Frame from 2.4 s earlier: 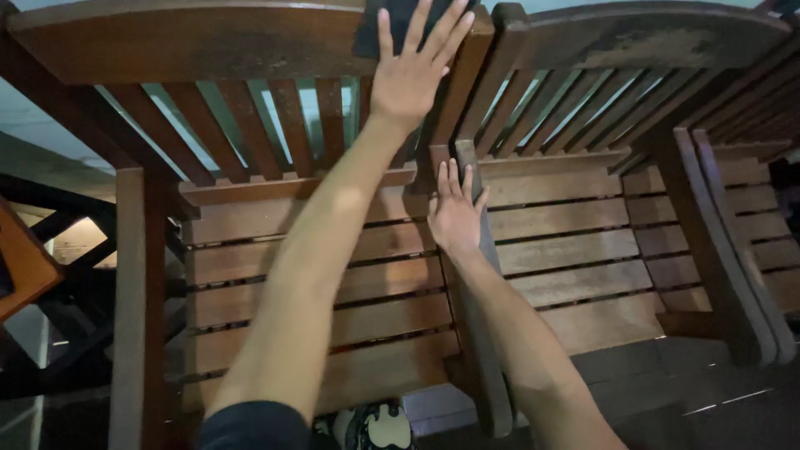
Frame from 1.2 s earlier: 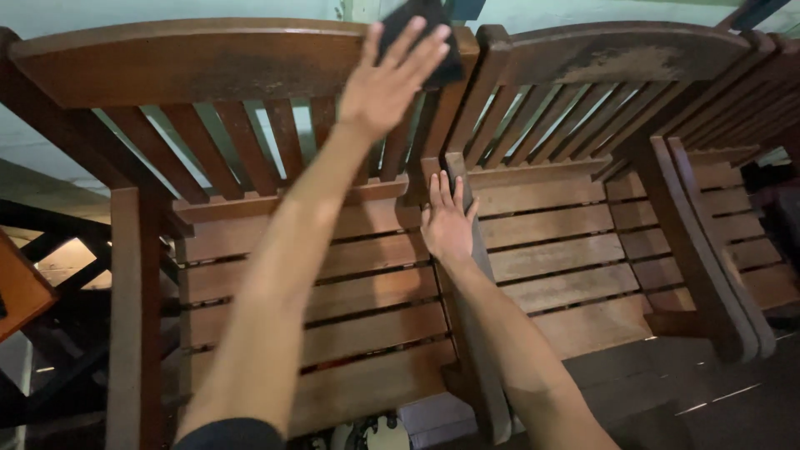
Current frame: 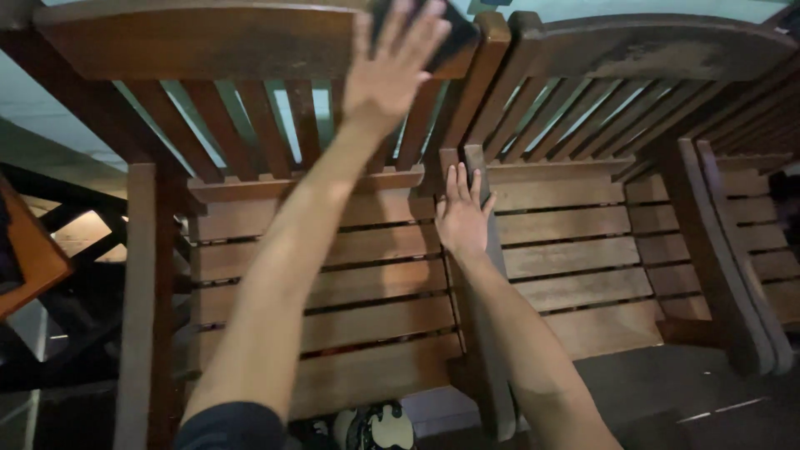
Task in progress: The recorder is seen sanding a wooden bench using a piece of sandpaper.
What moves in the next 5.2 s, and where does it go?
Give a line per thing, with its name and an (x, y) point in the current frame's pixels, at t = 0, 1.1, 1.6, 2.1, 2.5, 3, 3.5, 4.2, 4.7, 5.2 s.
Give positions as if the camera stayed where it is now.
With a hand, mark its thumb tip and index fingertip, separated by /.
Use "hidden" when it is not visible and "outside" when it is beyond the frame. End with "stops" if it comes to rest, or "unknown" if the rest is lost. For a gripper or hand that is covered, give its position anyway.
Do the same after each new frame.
black sandpaper piece: (422, 27) (355, 35) (279, 61) (239, 67) (166, 40) (92, 58) (14, 76) (29, 55) (47, 77) (91, 59)
left hand: (423, 72)/(445, 25) (377, 76)/(379, 29) (311, 100)/(301, 62) (288, 106)/(284, 73) (223, 78)/(181, 30) unknown

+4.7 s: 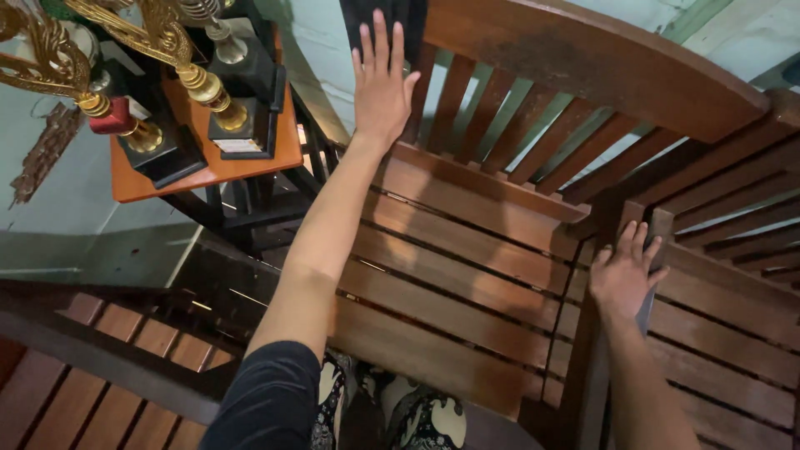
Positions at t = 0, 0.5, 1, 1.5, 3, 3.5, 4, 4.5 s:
black sandpaper piece: (384, 27) (416, 24) (405, 8) (403, 16) (391, 67) (400, 37) (407, 96) (414, 165)
left hand: (420, 72)/(396, 24) (453, 65)/(432, 7) (419, 14)/outside outside (394, 67)/(368, 48) (400, 52)/(381, 33) unknown
right hand: (607, 251)/(636, 222) (609, 250)/(637, 222) (606, 248)/(636, 220) (609, 249)/(638, 221) (607, 246)/(638, 218) (611, 245)/(642, 217) (612, 242)/(642, 215) (579, 257)/(591, 235)

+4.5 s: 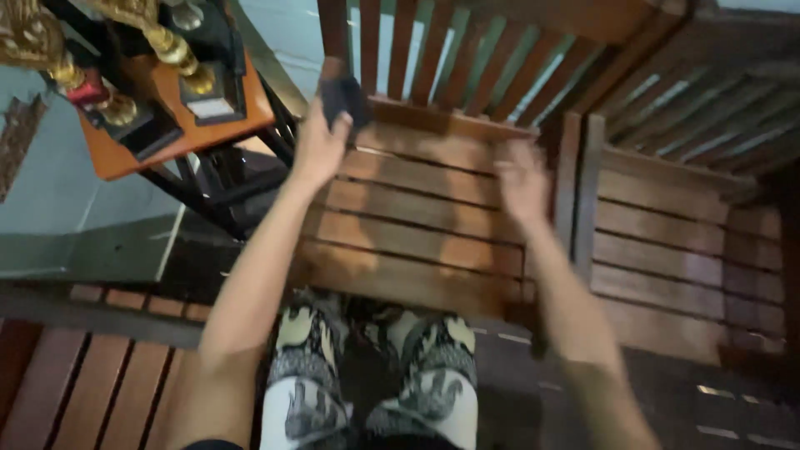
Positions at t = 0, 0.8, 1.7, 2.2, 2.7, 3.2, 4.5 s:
black sandpaper piece: (345, 103) (506, 248) (541, 231) (565, 176) (649, 10) (611, 73) (599, 10)
left hand: (344, 112)/(322, 91) (489, 259)/(486, 214) (537, 259)/(543, 245) (362, 137)/(359, 110) (333, 131)/(330, 99) stops
right hand: (507, 165)/(516, 144) (527, 265)/(524, 263) (541, 253)/(530, 230) (583, 179)/(572, 152) (626, 16)/outside (597, 69)/(644, 60) (585, 17)/outside

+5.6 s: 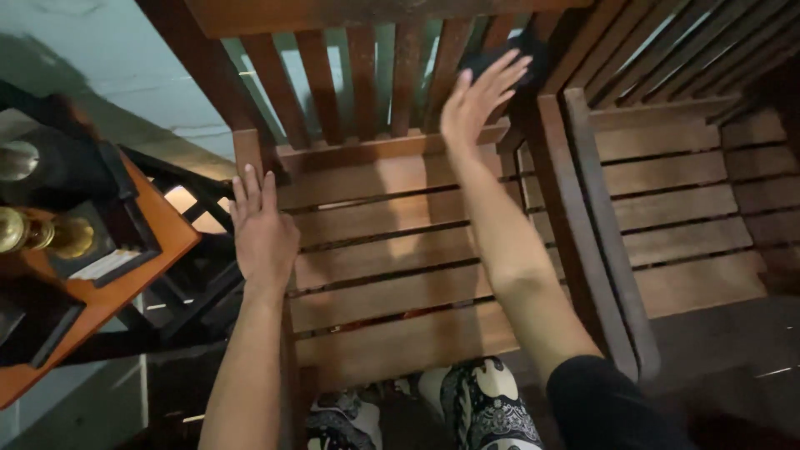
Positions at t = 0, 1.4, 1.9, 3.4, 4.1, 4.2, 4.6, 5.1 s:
black sandpaper piece: (502, 63) (524, 40) (531, 41) (457, 69) (477, 28) (503, 21) (461, 87) (470, 85)
left hand: (278, 216)/(265, 172) (282, 218)/(271, 175) (283, 218)/(271, 175) (284, 218)/(269, 171) (284, 119)/(235, 79) (290, 118)/(239, 77) (291, 115)/(232, 82) (297, 120)/(239, 81)
right hand: (469, 67)/(517, 42) (499, 42)/(547, 33) (496, 52)/(548, 34) (416, 83)/(473, 56) (458, 61)/(501, 31) (478, 42)/(527, 21) (436, 94)/(474, 70) (450, 86)/(494, 66)

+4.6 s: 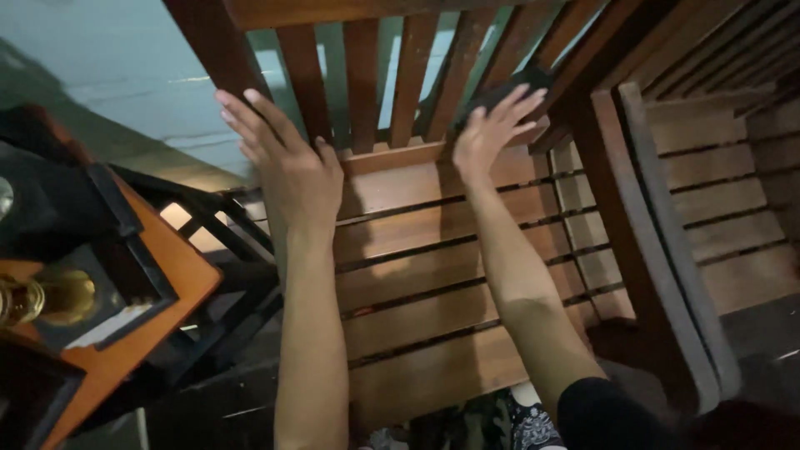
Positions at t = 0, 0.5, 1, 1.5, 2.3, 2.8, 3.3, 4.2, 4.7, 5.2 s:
black sandpaper piece: (510, 98) (521, 95) (557, 71) (546, 103) (584, 42) (557, 80) (505, 98) (553, 50) (527, 93) (472, 115)
left hand: (315, 135)/(248, 102) (321, 141)/(255, 100) (312, 143)/(250, 104) (313, 145)/(255, 105) (309, 152)/(254, 109) (299, 150)/(252, 105) stops
right hand: (480, 105)/(525, 78) (497, 97)/(551, 74) (543, 76)/(596, 57) (548, 97)/(576, 91) (608, 33)/(614, 13) (571, 69)/(603, 55) (520, 83)/(567, 66) (580, 41)/(584, 26) (544, 94)/(561, 84) (471, 110)/(509, 92)

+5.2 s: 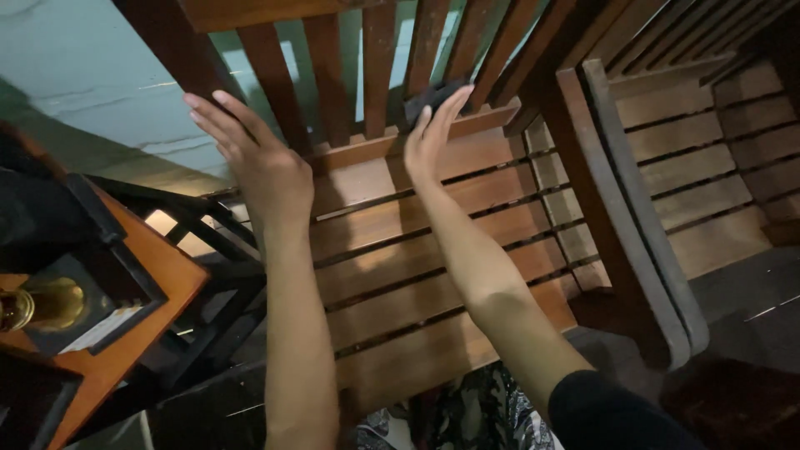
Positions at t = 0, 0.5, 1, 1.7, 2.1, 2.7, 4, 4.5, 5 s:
black sandpaper piece: (435, 103) (439, 97) (429, 34) (394, 101) (383, 47) (371, 80) (451, 67) (341, 243) (413, 273)
left hand: (264, 152)/(216, 101) (262, 156)/(215, 104) (266, 153)/(212, 107) (262, 153)/(205, 108) (270, 151)/(206, 108) (279, 151)/(200, 107) (269, 153)/(209, 109) (285, 147)/(221, 107) (328, 237)/(307, 185)
right hand: (433, 98)/(468, 77) (444, 89)/(475, 66) (429, 35)/(477, 8) (386, 101)/(423, 74) (351, 76)/(381, 43) (354, 92)/(379, 62) (472, 91)/(477, 68) (372, 219)/(381, 191) (418, 312)/(409, 273)

